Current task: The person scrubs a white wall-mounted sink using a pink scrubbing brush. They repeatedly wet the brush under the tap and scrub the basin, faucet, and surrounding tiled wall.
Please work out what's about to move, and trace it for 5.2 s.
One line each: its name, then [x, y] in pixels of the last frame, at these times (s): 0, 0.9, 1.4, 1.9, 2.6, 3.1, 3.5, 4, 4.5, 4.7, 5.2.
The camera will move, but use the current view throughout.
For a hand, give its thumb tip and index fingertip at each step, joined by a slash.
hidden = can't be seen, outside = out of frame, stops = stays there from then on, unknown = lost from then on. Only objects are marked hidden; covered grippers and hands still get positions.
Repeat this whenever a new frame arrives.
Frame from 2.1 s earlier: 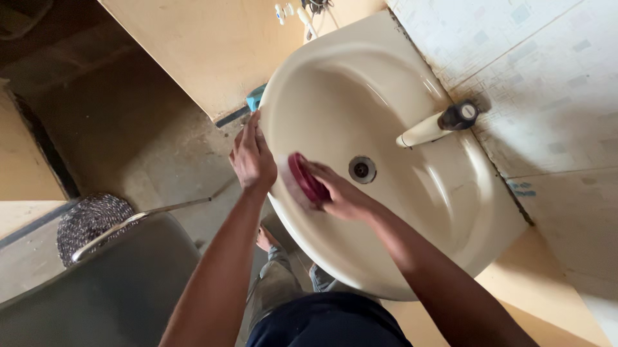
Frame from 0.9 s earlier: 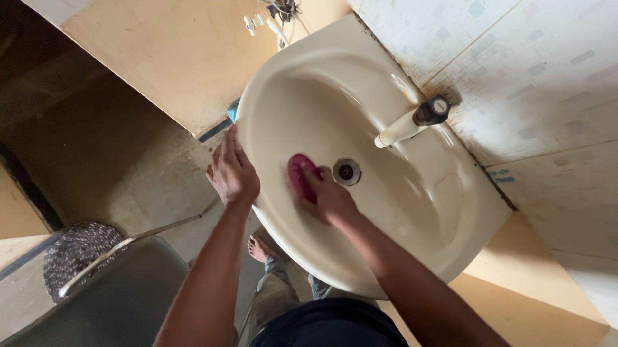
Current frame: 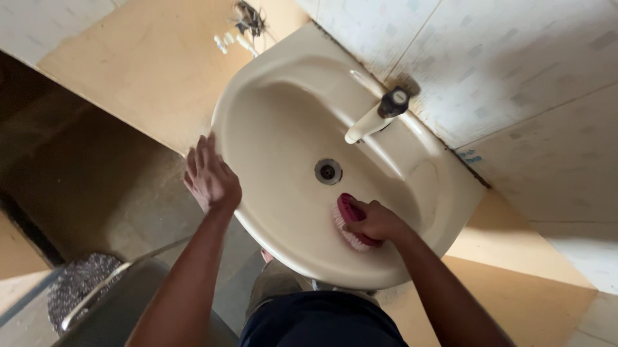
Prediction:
pink scrubbing brush: [354, 221] [345, 213] [345, 206] [344, 167] [342, 161] [342, 161] [341, 164] [345, 165] [358, 193] [349, 214] [349, 219]
left hand: [219, 158]/[210, 133] [392, 111]/[401, 94] [403, 104]/[383, 95] [409, 86]/[385, 92] [401, 109]/[399, 90] [406, 94]/[385, 88] [401, 100]/[391, 90] [371, 109]/[396, 113] [378, 120]/[407, 105] [416, 127]/[417, 91] [389, 113]/[400, 85]
right hand: [345, 230]/[349, 198] [331, 234]/[353, 203] [350, 194]/[347, 194] [359, 153]/[339, 157] [357, 144]/[337, 149] [349, 141]/[329, 148] [355, 146]/[338, 152] [363, 157]/[345, 160] [366, 192]/[363, 187] [350, 235]/[349, 213] [354, 245]/[350, 209]

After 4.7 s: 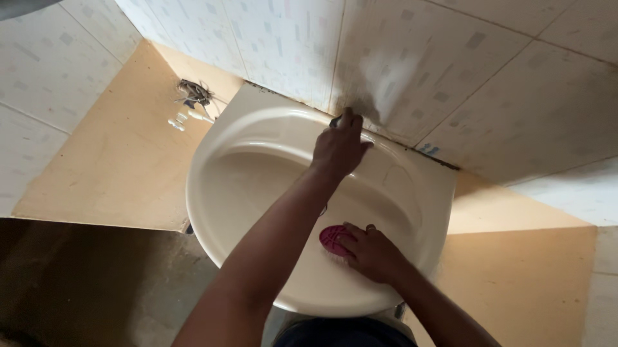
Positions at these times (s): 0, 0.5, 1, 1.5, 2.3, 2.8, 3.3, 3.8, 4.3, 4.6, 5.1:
pink scrubbing brush: [339, 240] [340, 245] [293, 264] [230, 210] [230, 214] [196, 151] [250, 101] [278, 105] [273, 99] [267, 95] [242, 100]
left hand: [368, 142]/[356, 111] [340, 137]/[341, 109] [217, 218]/[207, 200] [195, 225]/[183, 214] [191, 224]/[178, 211] [196, 225]/[182, 212] stops
right hand: [346, 261]/[339, 239] [353, 270]/[339, 235] [317, 272]/[282, 257] [238, 236]/[227, 197] [233, 240]/[228, 201] [198, 179]/[194, 136] [250, 128]/[250, 88] [274, 132]/[283, 92] [275, 126]/[274, 85] [272, 123]/[266, 82] [252, 132]/[235, 78]

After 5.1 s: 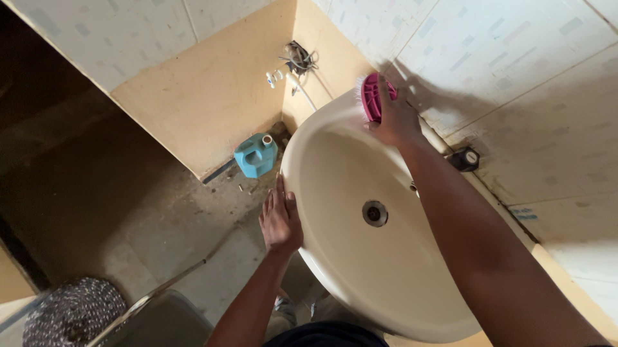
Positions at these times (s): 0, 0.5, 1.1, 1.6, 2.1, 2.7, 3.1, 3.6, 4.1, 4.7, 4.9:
pink scrubbing brush: [377, 97] [339, 119] [399, 137] [356, 136] [343, 145] [334, 167] [358, 221] [389, 282] [380, 281] [362, 211] [357, 261]
right hand: [367, 129]/[384, 74] [356, 145]/[330, 98] [391, 163]/[404, 121] [362, 164]/[358, 122] [356, 172]/[342, 134] [350, 186]/[333, 151] [377, 228]/[347, 216] [406, 289]/[388, 263] [394, 299]/[381, 273] [354, 224]/[376, 194] [364, 279]/[360, 244]

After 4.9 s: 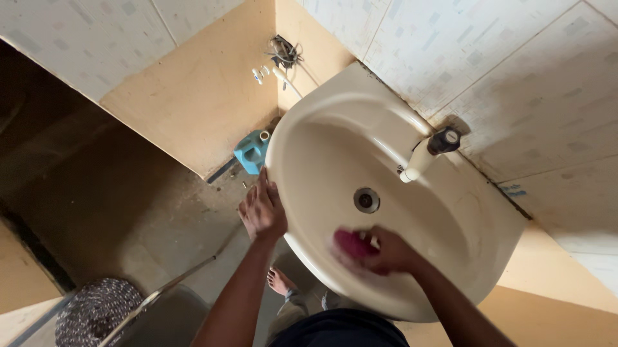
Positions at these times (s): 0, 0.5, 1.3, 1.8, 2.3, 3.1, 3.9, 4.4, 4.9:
pink scrubbing brush: [353, 247] [332, 185] [373, 232] [404, 264] [380, 261] [367, 263] [339, 168] [374, 226] [387, 239]
left hand: [273, 185]/[262, 168] [271, 184]/[259, 167] [272, 187]/[257, 172] [250, 255]/[233, 243] [291, 249]/[281, 234] [260, 275]/[244, 263] [216, 251]/[204, 240] [225, 231]/[217, 221] [251, 233]/[242, 221]
right hand: [361, 264]/[355, 230] [324, 200]/[347, 174] [382, 248]/[368, 215] [417, 283]/[393, 247] [395, 275]/[367, 247] [379, 275]/[359, 244] [324, 177]/[351, 159] [371, 238]/[377, 211] [384, 258]/[387, 229]

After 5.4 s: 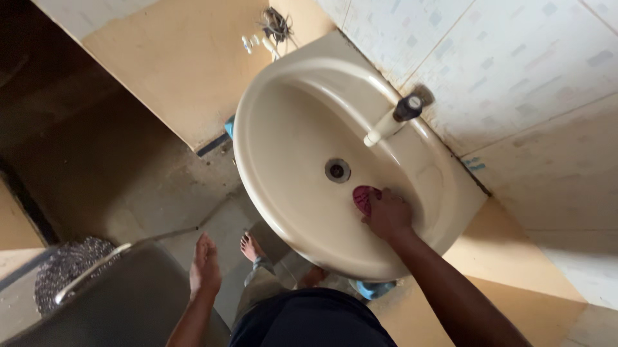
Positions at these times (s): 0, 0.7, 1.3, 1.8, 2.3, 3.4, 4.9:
pink scrubbing brush: [367, 200] [318, 208] [381, 202] [369, 195] [348, 162] [281, 181] [275, 166]
left hand: [213, 242]/[205, 231] [224, 231]/[217, 220] [221, 206]/[219, 195] [202, 207]/[199, 197] [197, 221]/[192, 212] [198, 220]/[190, 210] [184, 176]/[181, 167]
right hand: [362, 222]/[373, 192] [311, 216]/[332, 222] [392, 217]/[388, 201] [365, 218]/[369, 192] [343, 184]/[350, 157] [290, 204]/[278, 162] [284, 185]/[275, 149]

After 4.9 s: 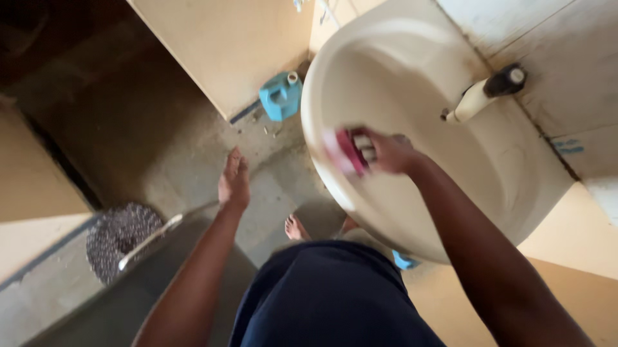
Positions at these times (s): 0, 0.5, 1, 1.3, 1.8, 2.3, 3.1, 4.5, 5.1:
pink scrubbing brush: [348, 151] [348, 143] [322, 75] [348, 29] [431, 23] [453, 46] [395, 42] [506, 162] [513, 151]
left hand: [244, 159]/[237, 148] [310, 105]/[303, 94] [306, 101]/[298, 91] [304, 101]/[296, 92] [306, 102]/[291, 85] [305, 98]/[292, 84] [304, 97]/[295, 81] [307, 105]/[287, 85] [326, 136]/[305, 106]
right hand: [359, 173]/[347, 133] [347, 171]/[350, 117] [320, 106]/[337, 51] [339, 58]/[368, 6] [414, 44]/outside [439, 67]/[462, 39] [385, 59]/[411, 31] [495, 182]/[525, 152] [496, 170]/[522, 140]

